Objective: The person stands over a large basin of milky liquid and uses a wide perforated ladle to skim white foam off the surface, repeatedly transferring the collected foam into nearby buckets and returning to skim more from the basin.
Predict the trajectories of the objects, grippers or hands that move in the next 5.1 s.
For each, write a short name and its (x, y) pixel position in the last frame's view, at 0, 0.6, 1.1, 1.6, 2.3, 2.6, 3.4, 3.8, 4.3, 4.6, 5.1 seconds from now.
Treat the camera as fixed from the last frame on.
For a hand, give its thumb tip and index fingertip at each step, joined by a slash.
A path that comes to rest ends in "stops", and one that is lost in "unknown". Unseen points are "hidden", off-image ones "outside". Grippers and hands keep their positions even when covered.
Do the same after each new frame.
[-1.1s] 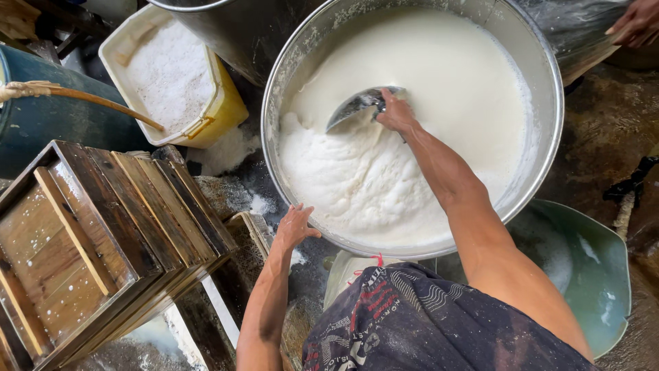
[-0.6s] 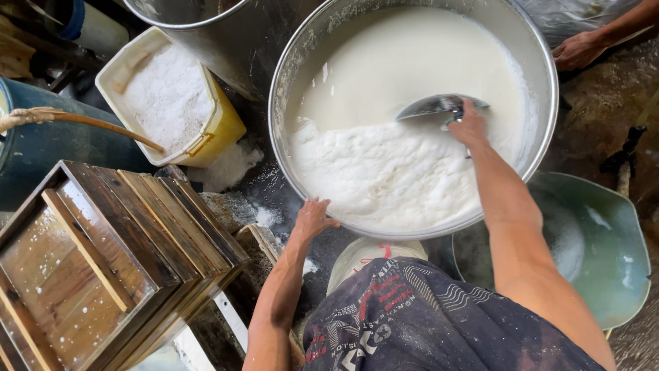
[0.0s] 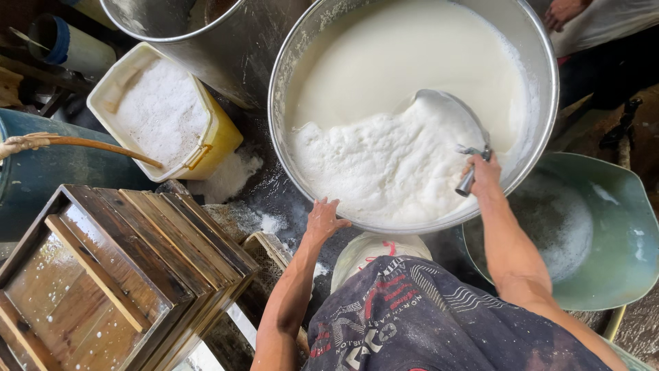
wide metal ladle: (459, 126) (379, 62) (339, 80) (391, 106) (435, 163) (421, 200) outside outside outside outside (632, 359)
left hand: (352, 225)/(338, 199) (349, 228)/(334, 199) (350, 230)/(333, 201) (350, 226)/(335, 197) (356, 220)/(343, 200) (357, 218)/(346, 200) (522, 359)/(544, 334) outside/(566, 362) (538, 369)/(556, 340) (474, 265)/(477, 238) (362, 195)/(349, 175)
right hand: (467, 152)/(478, 140) (395, 78)/(400, 74) (353, 82)/(351, 56) (398, 115)/(402, 89) (434, 178)/(452, 149) (447, 222)/(456, 189) outside outside outside outside outside

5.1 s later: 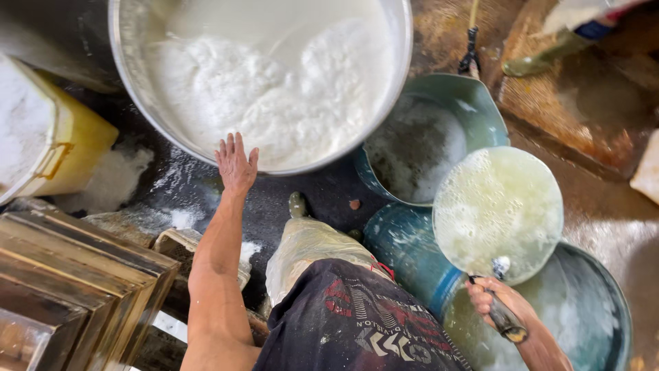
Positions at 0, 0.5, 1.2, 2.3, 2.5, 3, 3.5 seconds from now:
wide metal ladle: (497, 220) (349, 96) (301, 47) (562, 338) (532, 342) (511, 306) (541, 286)
left hand: (258, 148)/(238, 131) (245, 139)/(228, 128) (243, 142)/(233, 131) (446, 271)/(458, 243) (443, 272)/(457, 244) (438, 267)/(451, 239) (335, 162)/(325, 138)
right hand: (481, 281)/(471, 284) (352, 151)/(348, 161) (305, 93)/(305, 96) (515, 353)/(511, 355) (479, 341)/(476, 343) (470, 313)/(469, 315) (507, 331)/(497, 333)

